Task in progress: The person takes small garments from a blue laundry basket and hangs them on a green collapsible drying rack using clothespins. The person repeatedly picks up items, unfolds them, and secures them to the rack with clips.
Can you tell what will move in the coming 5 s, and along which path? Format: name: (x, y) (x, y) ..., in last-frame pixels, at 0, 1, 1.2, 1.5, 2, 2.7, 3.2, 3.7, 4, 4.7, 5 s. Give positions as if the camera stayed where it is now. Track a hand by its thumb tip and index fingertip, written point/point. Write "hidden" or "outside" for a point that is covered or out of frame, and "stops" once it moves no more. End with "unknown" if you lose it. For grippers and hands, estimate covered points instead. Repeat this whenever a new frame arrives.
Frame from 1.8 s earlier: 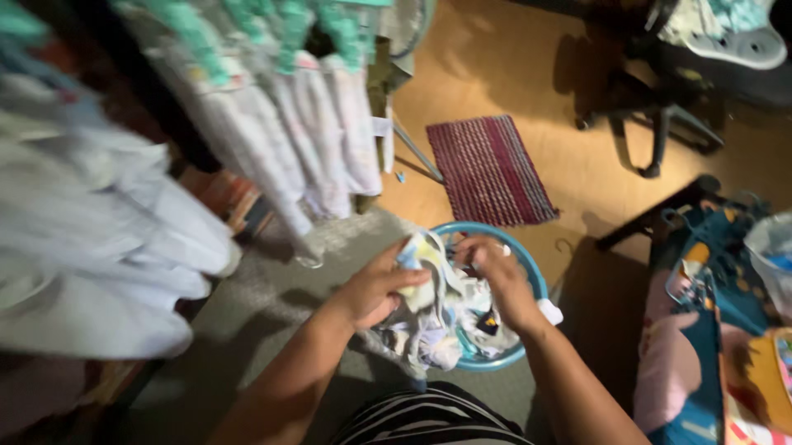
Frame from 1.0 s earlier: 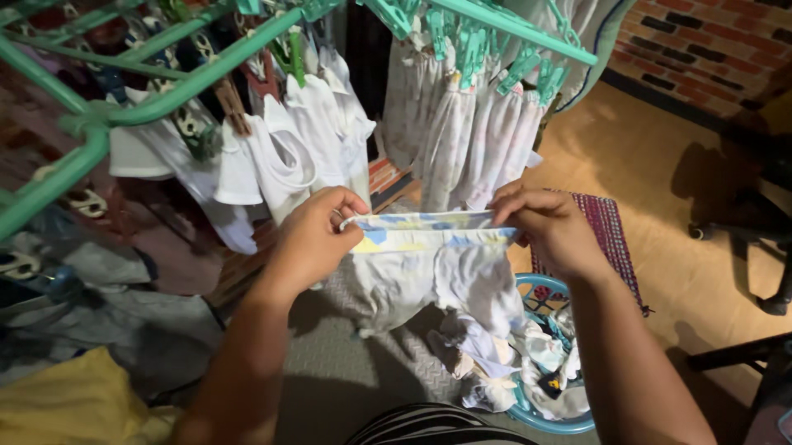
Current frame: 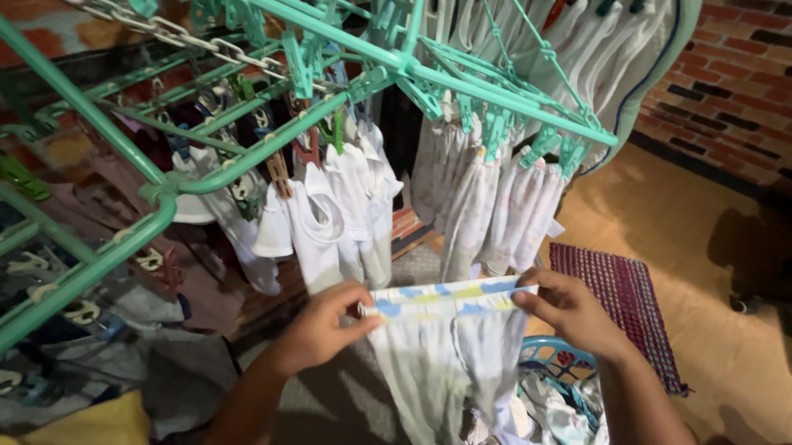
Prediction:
white baby pants with blue and yellow waistband: (448, 358) (380, 287) (359, 242) (289, 245) (238, 296) (222, 302) (250, 306) (234, 280) (404, 284) (566, 218) (552, 185)
mint green clip hanger: (415, 62) (387, 33) (397, 29) (426, 2) outside (518, 3) (519, 17) (516, 40) (516, 47) outside outside
green clip rack with white chains: (161, 185) (161, 185) (161, 185) (132, 171) (55, 182) (37, 181) (47, 192) (47, 171) (234, 124) stops
left hand: (378, 323)/(369, 312) (402, 234)/(374, 205) (363, 165)/(325, 145) (297, 167)/(255, 144) (220, 193)/(181, 168) (197, 217)/(163, 195) (221, 228)/(185, 200) (220, 213)/(184, 198) (428, 272)/(407, 246) (594, 118)/(585, 91) (592, 34)/(612, 29)
right hand: (519, 299)/(515, 301) (435, 113)/(449, 54) (445, 79)/(454, 51) (540, 39)/(539, 30) outside (529, 65)/(525, 63) (599, 95)/(671, 40) unknown

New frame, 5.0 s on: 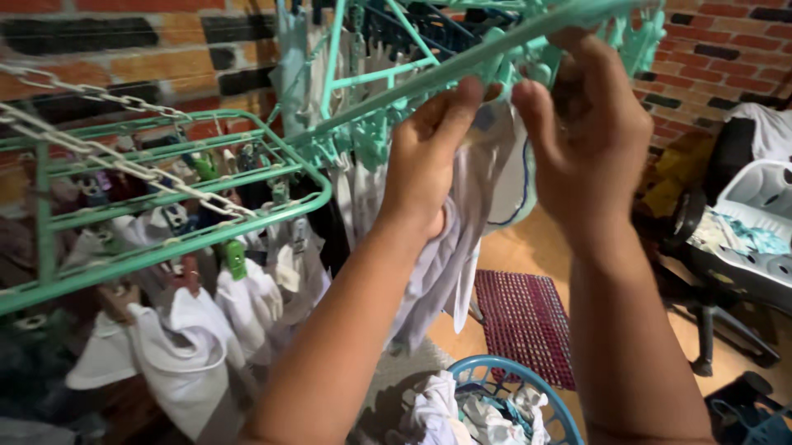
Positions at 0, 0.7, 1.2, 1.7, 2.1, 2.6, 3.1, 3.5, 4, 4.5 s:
white baby pants with blue and yellow waistband: (455, 229) (446, 299) (470, 295) (455, 287) (432, 303) (423, 300) (413, 285) (447, 282) (443, 271) (422, 261)
mint green clip hanger: (452, 68) (426, 95) (432, 101) (426, 110) (426, 110) (417, 97) (407, 106) (412, 103) (412, 103) (424, 101)
left hand: (467, 107)/(484, 102) (484, 236)/(482, 215) (487, 213)/(496, 200) (463, 218)/(458, 209) (419, 240)/(421, 234) (406, 248)/(403, 236) (402, 237)/(400, 230) (414, 242)/(411, 241) (409, 228)/(404, 211) (407, 201)/(410, 188)
right hand: (521, 82)/(559, 37) (532, 146)/(529, 119) (526, 163)/(531, 144) (481, 208)/(516, 169) (441, 192)/(483, 142) (442, 155)/(450, 126) (425, 197)/(432, 172) (500, 152)/(520, 133) (458, 152)/(482, 119) (426, 148)/(423, 132)

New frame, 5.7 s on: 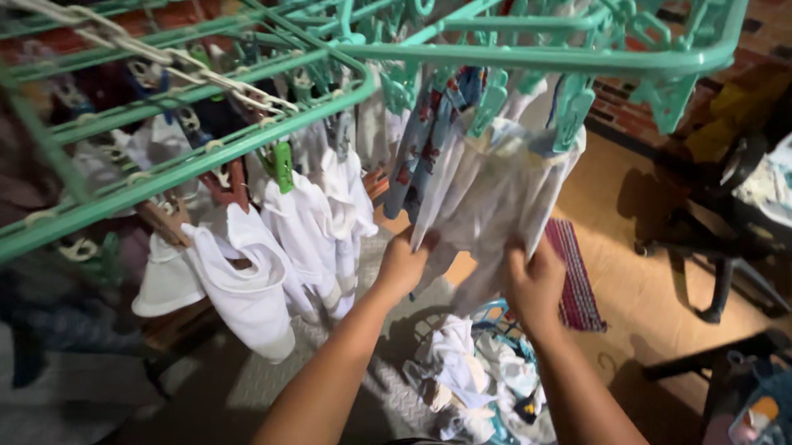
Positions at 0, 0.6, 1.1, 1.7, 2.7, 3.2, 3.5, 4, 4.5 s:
white baby pants with blue and yellow waistband: (495, 204) (509, 210) (512, 227) stops
cream baby shorts: hidden hidden (479, 377) (479, 377) (509, 383) (555, 421) (583, 407) (572, 384) (582, 353)
pale lavender garment: (455, 358) (455, 358) (455, 358) (459, 355) (475, 355) (503, 340) (467, 357) (482, 387) (482, 387)
left hand: (429, 238)/(429, 226) (416, 315)/(423, 316) (395, 342)/(398, 341) (441, 403)/(452, 378) (460, 399)/(465, 381) (467, 351)/(475, 340) (440, 382)/(444, 378) (530, 376)/(525, 349) (554, 376)/(560, 303)
right hand: (513, 244)/(515, 226) (507, 356)/(519, 342) (524, 422)/(525, 404) (514, 434)/(516, 427) (523, 394)/(512, 387) (577, 419)/(574, 412) (595, 405)/(591, 386) (605, 373)/(588, 344) (613, 366)/(600, 344)

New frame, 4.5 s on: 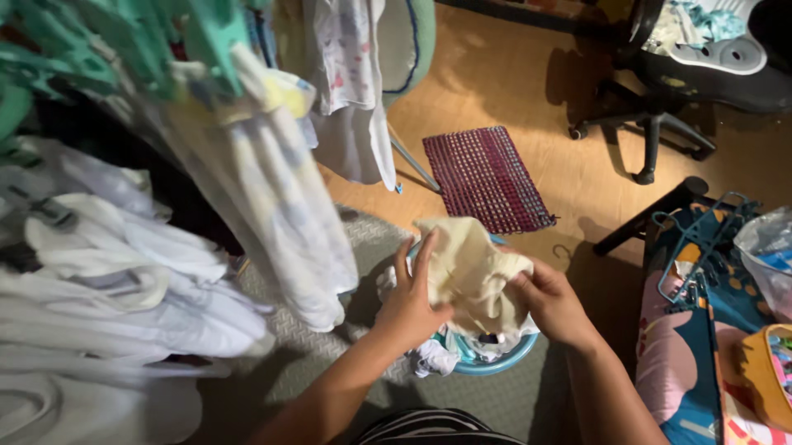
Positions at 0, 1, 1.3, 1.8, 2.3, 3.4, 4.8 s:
cream baby shorts: (473, 274) (389, 318) (337, 344) (288, 382) (249, 311) (268, 204) (239, 193)
left hand: (454, 307)/(435, 233) (355, 369)/(370, 342) (272, 383)/(287, 362) (156, 376)/(144, 341) (184, 216)/(192, 197) (193, 117)/(170, 92) (129, 80)/(166, 64)
right hand: (511, 273)/(496, 253) (445, 279)/(431, 267) (410, 330)/(402, 301) (385, 273)/(375, 251) (145, 175)/(154, 140) (86, 29)/outside (103, 27)/outside

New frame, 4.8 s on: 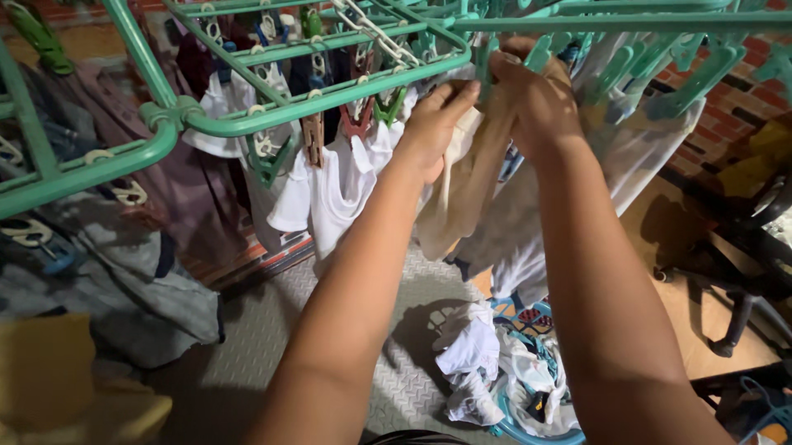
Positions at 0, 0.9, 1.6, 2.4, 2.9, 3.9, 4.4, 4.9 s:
cream baby shorts: (468, 179) (464, 177) (487, 165) (485, 164) (496, 160) (479, 167) (471, 162) (469, 172)
left hand: (471, 85)/(481, 86) (468, 77)/(470, 63) (500, 56)/(497, 46) (485, 53)/(486, 54) (500, 46)/(496, 44) (487, 55)/(484, 47) (471, 60)/(466, 54) (455, 101)/(460, 91)
right hand: (500, 57)/(502, 39) (490, 52)/(503, 40) (518, 57)/(517, 55) (514, 58)/(512, 55) (526, 57)/(528, 55) (533, 53)/(514, 60) (500, 49)/(480, 54) (507, 52)/(502, 42)

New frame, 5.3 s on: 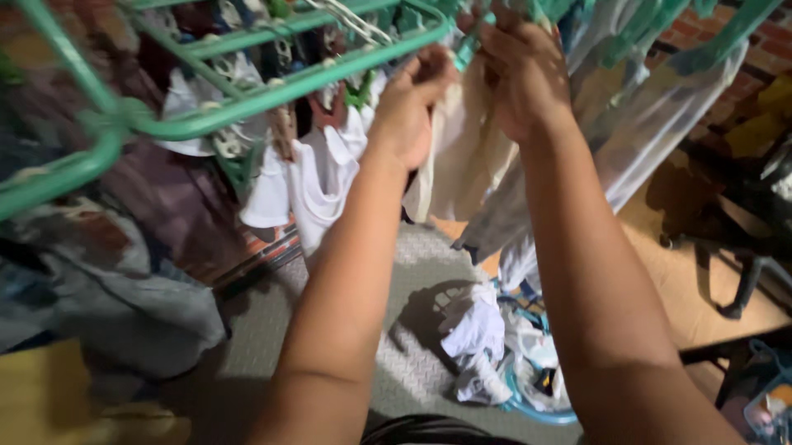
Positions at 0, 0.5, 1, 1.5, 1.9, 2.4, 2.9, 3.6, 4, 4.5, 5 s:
cream baby shorts: (460, 148) (449, 128) hidden hidden hidden hidden hidden hidden hidden hidden hidden
pale lavender garment: (475, 324) (475, 324) (475, 324) (516, 295) (610, 250) stops
small white garment: hidden hidden (544, 336) (544, 336) (549, 332) (546, 331) (541, 287) hidden hidden (562, 325) (562, 325)
white sock-like cloth: hidden hidden (596, 394) (601, 370) (625, 337) stops
teal patterned garment: hidden hidden (565, 307) (565, 307) (565, 307) (565, 307) (571, 309) (584, 326) (557, 338) (511, 325) (507, 364)
left hand: (448, 70)/(445, 55) (432, 143)/(420, 126) (423, 354)/(419, 344) (482, 342)/(483, 327) (529, 350)/(531, 319) (528, 293)/(533, 297) (534, 260)/(537, 266) (564, 324)/(560, 314) (518, 323)/(519, 321) (508, 291)/(515, 290) (488, 314)/(496, 325)
right hand: (489, 31)/(481, 20) (500, 203)/(489, 160) (557, 404)/(561, 392) (526, 368)/(547, 358) (570, 345)/(569, 345) (574, 357)/(573, 354) (604, 331)/(598, 328) (596, 336)/(601, 325) (597, 361)/(594, 352) (526, 347)/(518, 342) (533, 399)/(520, 411)

